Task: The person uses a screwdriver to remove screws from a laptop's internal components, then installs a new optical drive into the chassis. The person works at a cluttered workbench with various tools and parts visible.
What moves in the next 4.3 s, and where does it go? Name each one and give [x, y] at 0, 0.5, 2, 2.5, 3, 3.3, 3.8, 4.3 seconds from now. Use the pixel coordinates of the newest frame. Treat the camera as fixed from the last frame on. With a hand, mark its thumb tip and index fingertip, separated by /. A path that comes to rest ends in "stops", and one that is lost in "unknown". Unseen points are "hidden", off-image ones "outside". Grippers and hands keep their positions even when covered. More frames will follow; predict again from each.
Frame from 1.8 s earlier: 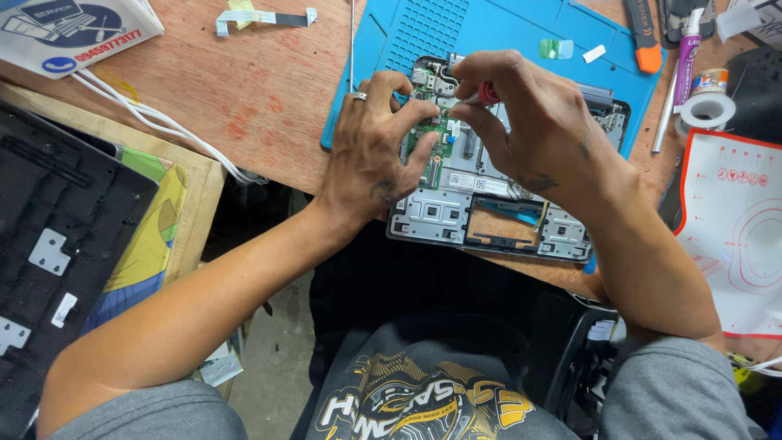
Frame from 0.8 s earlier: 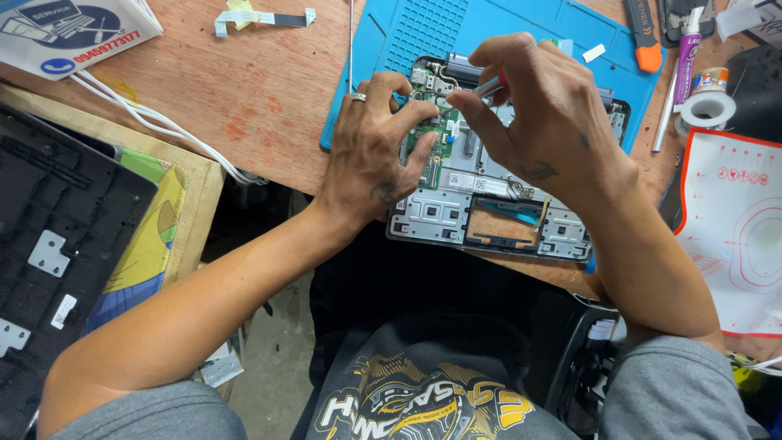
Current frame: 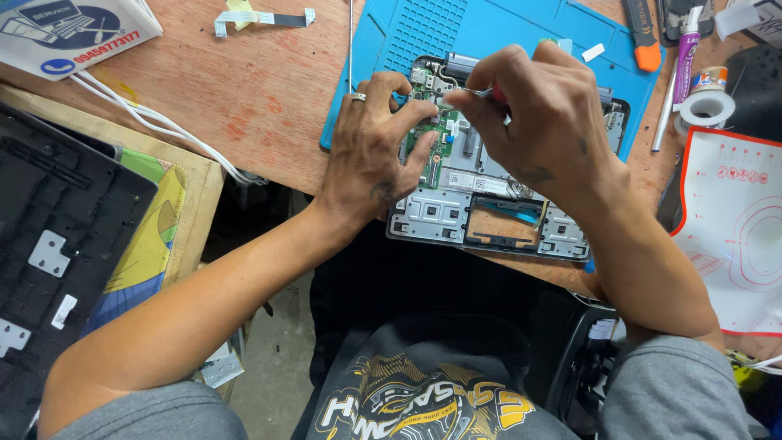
precision screwdriver with red cap: [481, 93] [480, 95] hidden hidden hidden [519, 43] [494, 75] [501, 69]
left hand: [434, 139]/[430, 114] [434, 139]/[430, 113] [393, 117]/[404, 83] [400, 112]/[403, 82] [401, 107]/[402, 82] [420, 99]/[399, 72] [418, 98]/[410, 93] [418, 108]/[413, 90]
right hand: [450, 105]/[484, 86] [455, 87]/[477, 80] unknown

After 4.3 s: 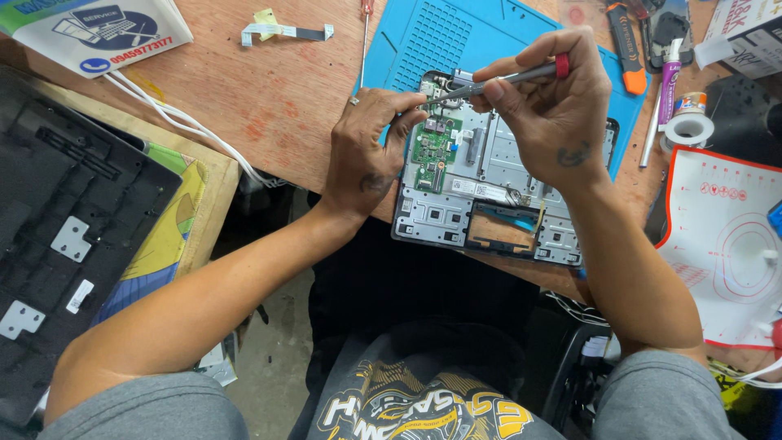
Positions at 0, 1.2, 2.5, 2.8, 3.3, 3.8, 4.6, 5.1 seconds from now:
precision screwdriver with red cap: [501, 82] [499, 88] [495, 141] [488, 144] [477, 155] stops
left hand: [424, 115]/[420, 98] [426, 118]/[421, 102] [425, 130]/[417, 132] stops
right hand: [491, 84]/[526, 69] [493, 82]/[521, 77] [466, 146]/[497, 122] [464, 155]/[490, 127] [472, 171]/[467, 144] [455, 168]/[471, 136] [450, 158]/[467, 142] [448, 157]/[472, 147]

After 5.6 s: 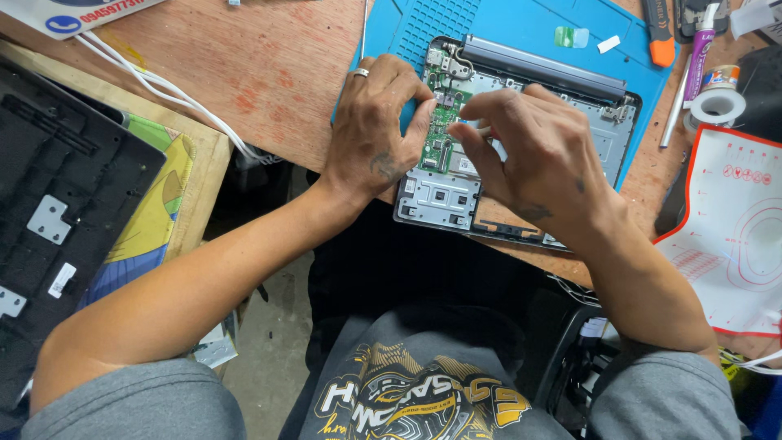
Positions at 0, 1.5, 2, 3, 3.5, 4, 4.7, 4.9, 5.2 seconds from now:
precision screwdriver with red cap: [481, 130] hidden [486, 160] [529, 134] [498, 138] [482, 139] [479, 139] [473, 144] [480, 143]
white ribbon cable with blue tab: [464, 164] [464, 164] [481, 173] [493, 194] stops
left hand: [430, 105]/[420, 110] [447, 195]/[450, 134] [437, 186]/[441, 133] [435, 177]/[437, 140] stops
right hand: [451, 134]/[474, 116] [474, 192]/[488, 153] [466, 183]/[487, 159] [522, 118]/[536, 117] [480, 137]/[494, 125] [456, 151]/[477, 133] [463, 158]/[486, 116] [456, 153]/[461, 128] [456, 153]/[471, 122]

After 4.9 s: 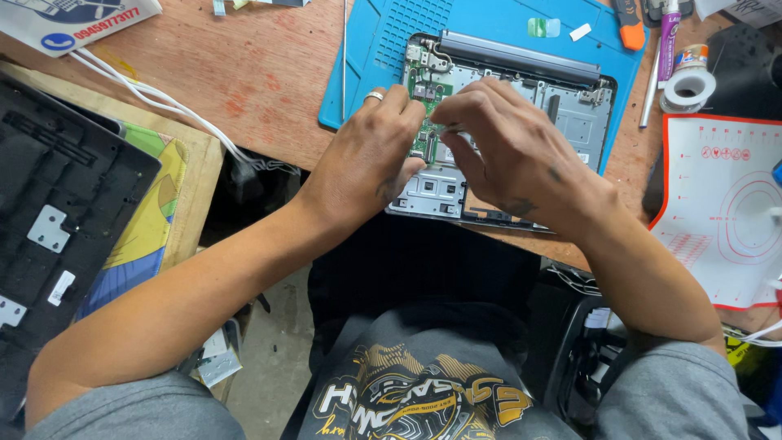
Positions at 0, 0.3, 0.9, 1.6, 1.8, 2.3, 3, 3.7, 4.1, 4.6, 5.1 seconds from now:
precision screwdriver with red cap: [452, 127] [459, 126] [482, 120] [471, 141] [471, 133] [461, 132] [461, 125] [465, 135] stops
white ribbon cable with blue tab: [447, 154] [447, 154] [447, 154] [466, 158] [465, 158] [463, 157] [458, 154] stops
right hand: [438, 138]/[440, 112] [438, 138]/[448, 105] [476, 130]/[482, 76] [449, 176]/[471, 145] [450, 177]/[470, 145] [437, 176]/[455, 146] [455, 156]/[464, 141] [437, 155]/[464, 149] [439, 149]/[455, 127] [439, 170]/[447, 142] [445, 165]/[447, 150]

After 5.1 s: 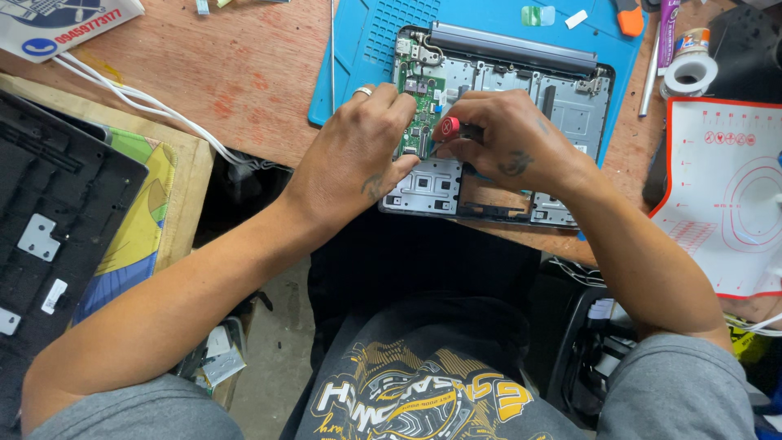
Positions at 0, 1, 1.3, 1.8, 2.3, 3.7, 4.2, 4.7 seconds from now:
precision screwdriver with red cap: [457, 128] [459, 148] [464, 155] [464, 158] [457, 168] stops
right hand: [440, 155]/[442, 139] [467, 155]/[433, 139] [463, 153]/[435, 147] [466, 154]/[434, 147] [434, 167]/[433, 146] [465, 166]/[433, 152] [452, 169]/[430, 154] [446, 163]/[434, 151]

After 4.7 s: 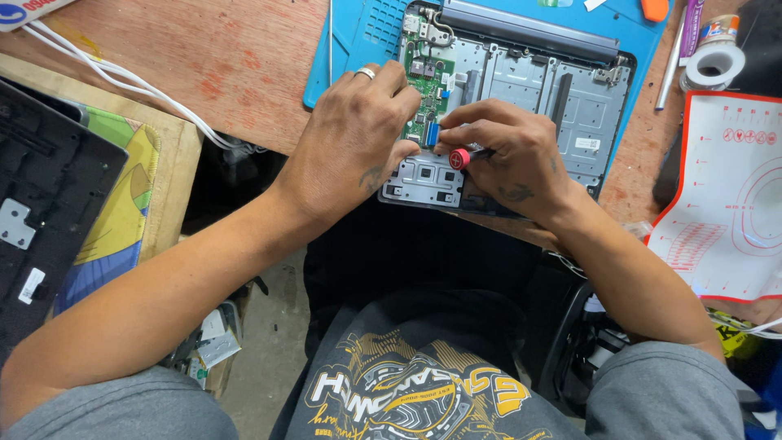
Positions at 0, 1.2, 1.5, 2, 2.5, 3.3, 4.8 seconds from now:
precision screwdriver with red cap: [466, 158] [459, 167] [468, 159] [466, 182] [468, 180] [464, 183] [569, 133]
white ribbon cable with blue tab: [452, 139] [452, 140] [455, 142] [453, 140] [451, 141] [450, 141] [471, 148]
left hand: [416, 149]/[408, 118] [414, 150]/[406, 118] [415, 152]/[406, 122] [413, 150]/[404, 126] [413, 151]/[403, 125] [413, 151]/[401, 127] [421, 142]/[417, 132]
right hand: [455, 149]/[443, 136] [456, 159]/[435, 143] [462, 151]/[437, 129] [466, 184]/[437, 145] [460, 178]/[436, 142] [459, 170]/[431, 142] [544, 132]/[529, 122]

